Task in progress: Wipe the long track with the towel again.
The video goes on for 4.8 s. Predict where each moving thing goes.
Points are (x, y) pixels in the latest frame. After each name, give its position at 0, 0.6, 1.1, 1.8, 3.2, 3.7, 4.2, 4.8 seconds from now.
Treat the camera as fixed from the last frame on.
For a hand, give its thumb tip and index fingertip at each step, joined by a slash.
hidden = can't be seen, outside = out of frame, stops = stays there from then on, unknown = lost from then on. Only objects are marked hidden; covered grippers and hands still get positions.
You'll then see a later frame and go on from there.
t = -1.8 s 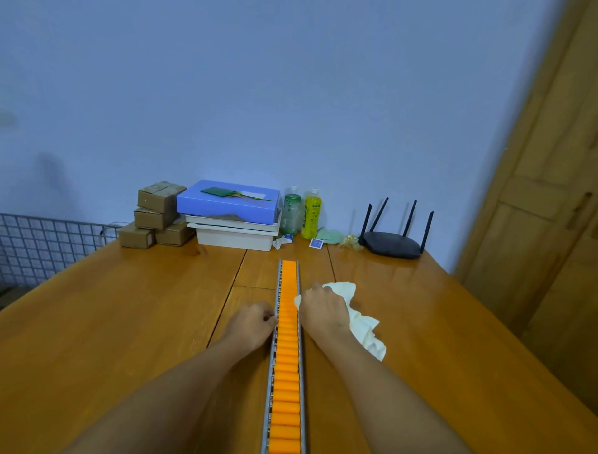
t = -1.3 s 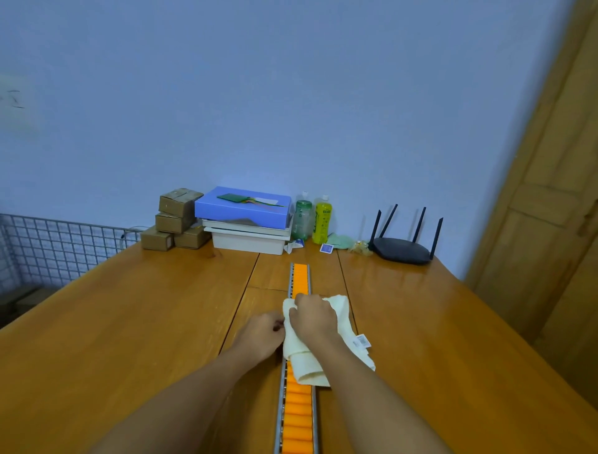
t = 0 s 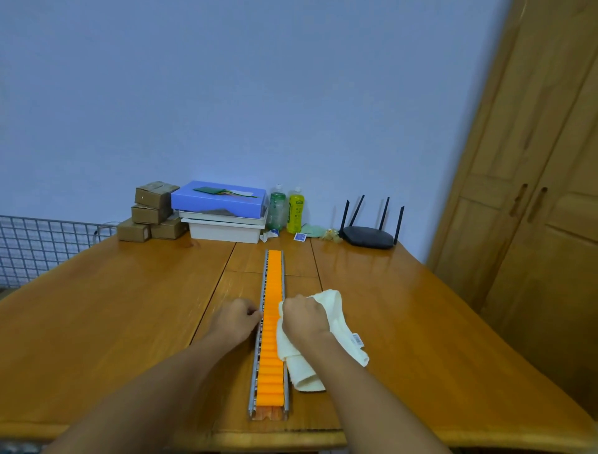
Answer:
white towel: (322, 341) (303, 358) (316, 387) (356, 387) (357, 376) (347, 365) (324, 319) (309, 284)
left hand: (261, 310)/(260, 316) (258, 329)/(254, 341) (257, 336)/(248, 359) (257, 337)/(253, 352) (260, 309)/(255, 326) (254, 298)/(251, 313) (264, 277)/(264, 274) (265, 265)/(267, 264)
right hand: (295, 312)/(291, 311) (288, 311)/(290, 321) (288, 349)/(282, 344) (327, 356)/(319, 362) (320, 336)/(334, 322) (317, 314)/(325, 315) (303, 276)/(308, 274) (294, 251)/(295, 248)

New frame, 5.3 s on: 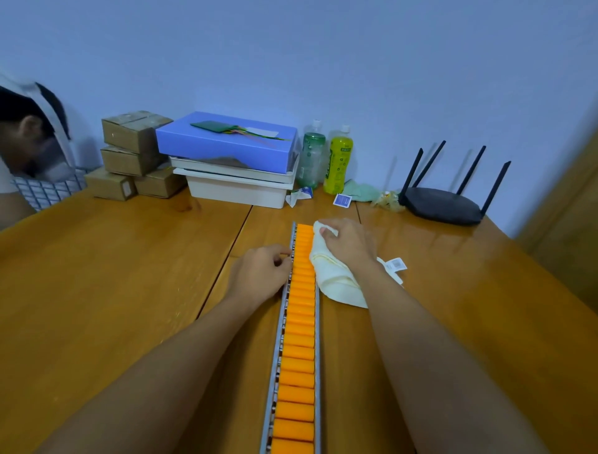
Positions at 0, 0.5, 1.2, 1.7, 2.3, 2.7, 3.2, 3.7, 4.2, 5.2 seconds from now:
white towel: (346, 271) (345, 272) (349, 282) (356, 297) (358, 314) (363, 340) (368, 367) (381, 425) outside outside
left hand: (290, 254)/(292, 246) (289, 253)/(291, 245) (290, 253)/(291, 246) (290, 255)/(290, 248) (289, 255)/(290, 249) (290, 255)/(290, 248) (284, 267)/(287, 257) (276, 317)/(286, 292) (267, 384)/(280, 356) outside
right hand: (324, 225)/(320, 218) (324, 228)/(318, 222) (323, 235)/(318, 229) (326, 247)/(322, 242) (323, 259)/(317, 254) (324, 279)/(318, 272) (323, 300)/(318, 288) (325, 343)/(318, 323) (326, 419)/(317, 385) outside

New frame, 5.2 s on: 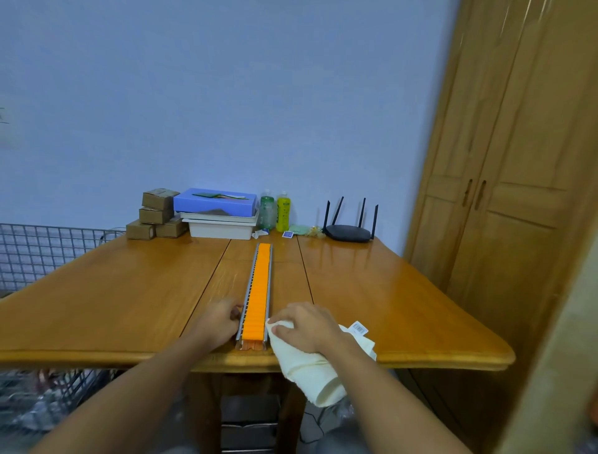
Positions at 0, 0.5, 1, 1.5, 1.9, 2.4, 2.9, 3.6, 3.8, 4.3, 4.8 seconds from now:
white towel: (318, 361) (318, 378) (320, 363) (317, 321) (307, 291) (297, 267) (281, 257) (268, 259) (269, 261) (271, 267) (272, 276)
left hand: (245, 319)/(245, 304) (232, 328)/(239, 316) (237, 324)/(245, 317) (241, 293)/(246, 294) (237, 266)/(242, 269) (244, 256)/(247, 258) (250, 260)/(249, 259) (244, 264)/(248, 257) (245, 263)/(249, 257) (246, 259)/(245, 260) (243, 266)/(242, 267)
right hand: (274, 322)/(270, 318) (270, 339)/(265, 334) (274, 319)/(269, 315) (279, 283)/(274, 280) (277, 258)/(274, 257) (273, 240)/(270, 240) (263, 235)/(264, 236) (252, 239)/(258, 240) (254, 241)/(259, 242) (253, 247)/(259, 249) (252, 253)/(257, 256)

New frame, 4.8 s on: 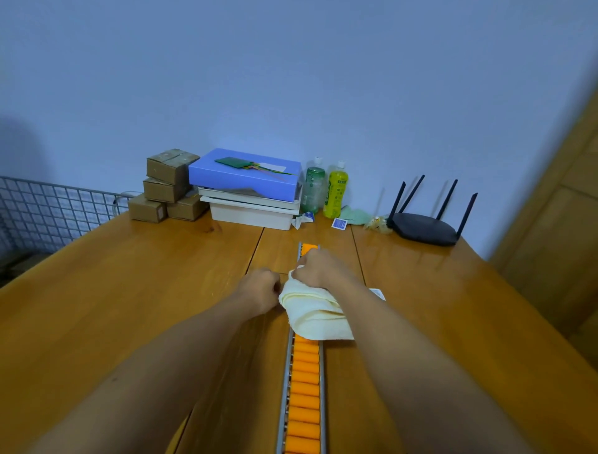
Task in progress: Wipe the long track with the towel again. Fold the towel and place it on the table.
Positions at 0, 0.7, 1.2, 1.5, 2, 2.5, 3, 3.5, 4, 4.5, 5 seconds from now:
white towel: (320, 307) (322, 349) (325, 386) (326, 414) outside outside outside outside outside (350, 435) (361, 419)
left hand: (278, 289)/(277, 288) (266, 327)/(267, 327) (262, 347)/(261, 352) (249, 365)/(252, 367) (246, 413)/(248, 416) outside outside outside (339, 409)/(345, 437) (347, 361)/(366, 349) (360, 330)/(374, 336)
right hand: (293, 271)/(299, 271) (290, 305)/(298, 303) (287, 337)/(299, 326) (285, 361)/(296, 346) (280, 416)/(296, 388) outside/(287, 452) outside outside (341, 422)/(331, 381) (405, 353)/(415, 295) (422, 359)/(390, 340)

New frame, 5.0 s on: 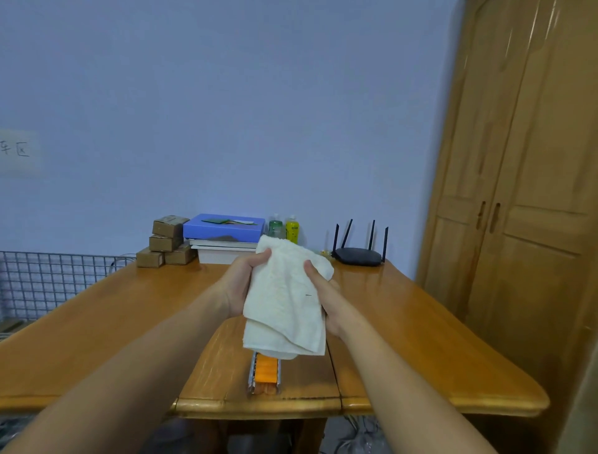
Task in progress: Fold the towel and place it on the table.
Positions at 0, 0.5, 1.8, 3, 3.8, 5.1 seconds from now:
white towel: (286, 299) (293, 287) (303, 279) (289, 277) (315, 288) (337, 347)
left hand: (277, 252)/(288, 263) (261, 247)/(265, 247) (290, 231)/(301, 239) (250, 228)/(263, 242) (285, 249)/(291, 261) (309, 310)/(298, 318)
right hand: (304, 263)/(299, 271) (327, 247)/(324, 250) (303, 235)/(298, 235) (324, 239)/(319, 251) (348, 249)/(346, 265) (361, 313)/(371, 321)

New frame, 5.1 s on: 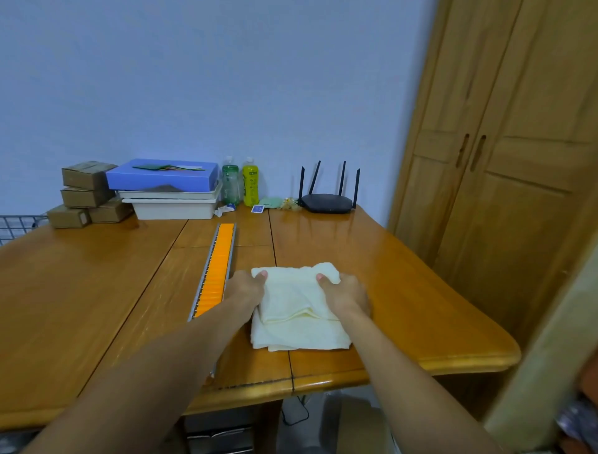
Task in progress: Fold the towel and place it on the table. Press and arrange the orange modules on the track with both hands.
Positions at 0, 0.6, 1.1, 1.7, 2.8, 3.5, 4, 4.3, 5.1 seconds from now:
white towel: (298, 307) (305, 309) (312, 310) stops
left hand: (262, 271)/(251, 281) (259, 265)/(245, 279) (195, 252)/(192, 259) (208, 239)/(207, 238) (211, 234)/(216, 231) (213, 236)/(215, 234) (212, 244)/(213, 244) (210, 250)/(212, 249) (206, 268)/(206, 267)
right hand: (322, 271)/(335, 279) (323, 262)/(342, 264) (261, 229)/(273, 221) (229, 226)/(239, 225) (216, 222)/(226, 221) (216, 230)/(226, 228) (213, 237)/(225, 235) (211, 244)/(225, 241) (205, 262)/(225, 260)

